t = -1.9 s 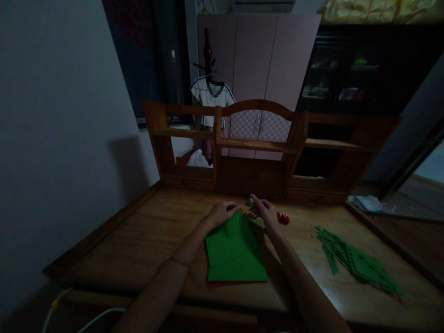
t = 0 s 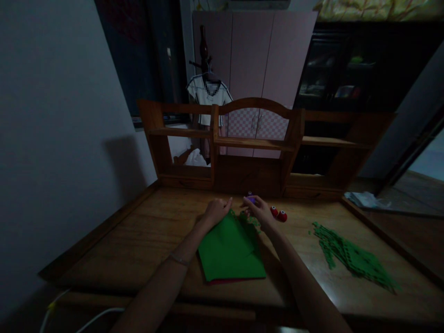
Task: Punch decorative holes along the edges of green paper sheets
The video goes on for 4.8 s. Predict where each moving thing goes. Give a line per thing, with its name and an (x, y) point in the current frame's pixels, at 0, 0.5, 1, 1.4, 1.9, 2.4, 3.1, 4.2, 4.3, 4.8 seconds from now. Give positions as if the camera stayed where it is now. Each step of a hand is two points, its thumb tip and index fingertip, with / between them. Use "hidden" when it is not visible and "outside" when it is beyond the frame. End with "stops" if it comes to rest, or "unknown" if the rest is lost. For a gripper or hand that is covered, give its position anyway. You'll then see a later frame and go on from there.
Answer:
green paper sheet with punched edge: (219, 237) (219, 236) (219, 236) (219, 234) (224, 223) (233, 205) (241, 199) (241, 200) (241, 200) (239, 191)
purple craft punch: (251, 200) (242, 209) (242, 210) (242, 211) (251, 204) (258, 198) (265, 198) stops
left hand: (233, 200)/(228, 212) (233, 200)/(228, 211) (231, 198)/(226, 209) (231, 199)/(227, 209) (221, 191)/(223, 195) (215, 190)/(219, 189) (230, 200)/(230, 198) (229, 200)/(230, 199) (229, 200)/(230, 198) (219, 189)/(225, 188)
right hand: (247, 200)/(246, 200) (238, 212)/(237, 209) (238, 211)/(237, 210) (238, 212)/(237, 213) (243, 202)/(243, 204) (260, 194)/(258, 197) (270, 192)/(266, 196) stops

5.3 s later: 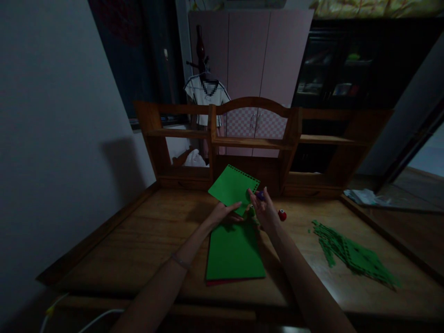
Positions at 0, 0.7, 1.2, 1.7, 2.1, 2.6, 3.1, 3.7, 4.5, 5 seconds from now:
green paper sheet with punched edge: (234, 189) (222, 183) stops
purple craft punch: (260, 195) (253, 199) (248, 205) (256, 200) (255, 199) (250, 199) stops
left hand: (240, 205)/(242, 205) (233, 197)/(235, 205) (232, 198)/(234, 206) unknown
right hand: (265, 190)/(260, 194) (248, 198)/(248, 199) (242, 204)/(244, 205) (250, 199)/(247, 200) (250, 199)/(249, 197) (254, 196)/(249, 197) (256, 193)/(250, 199) (259, 192)/(250, 198) (259, 193)/(249, 201) (253, 195)/(249, 201)

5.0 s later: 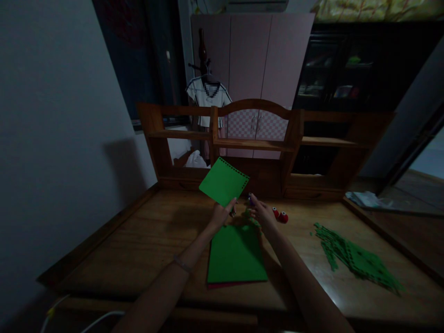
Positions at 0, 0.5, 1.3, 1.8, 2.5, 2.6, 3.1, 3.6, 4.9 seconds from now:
green paper sheet with punched edge: (223, 182) (230, 185) (242, 190) (231, 184) (236, 184) (236, 184) (237, 185) (236, 185) hidden
right hand: (255, 197)/(250, 203) (248, 204)/(248, 199) stops

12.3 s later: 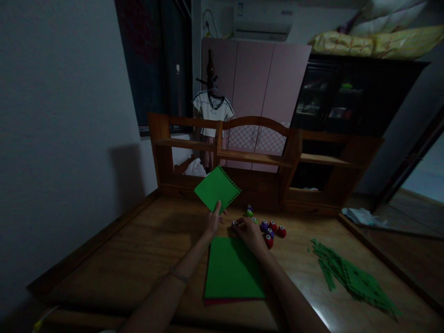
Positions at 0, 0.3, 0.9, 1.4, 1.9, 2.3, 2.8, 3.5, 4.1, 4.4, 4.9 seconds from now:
green paper sheet with punched edge: (217, 190) (217, 190) (219, 191) (221, 190) (223, 191) (224, 191) (228, 193) stops
lime green craft punch: (252, 226) (252, 226) (253, 224) (251, 222) (249, 212) (249, 211) (243, 207) (246, 208) (248, 209) stops
right hand: (237, 227)/(237, 224) (262, 213)/(259, 210) (251, 222)/(248, 217) (250, 225)/(247, 217) (252, 215)/(251, 212) (252, 215)/(250, 210) (244, 217)/(246, 212) stops

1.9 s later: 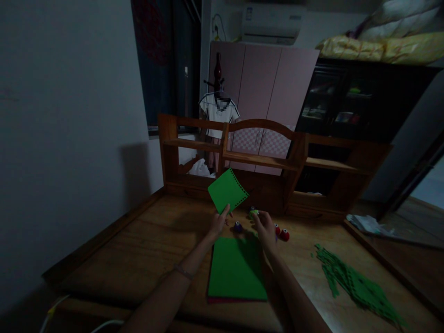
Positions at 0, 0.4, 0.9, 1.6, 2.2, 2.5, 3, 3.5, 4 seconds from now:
green paper sheet with punched edge: (228, 191) (229, 192) (232, 194) (237, 195) (236, 195) stops

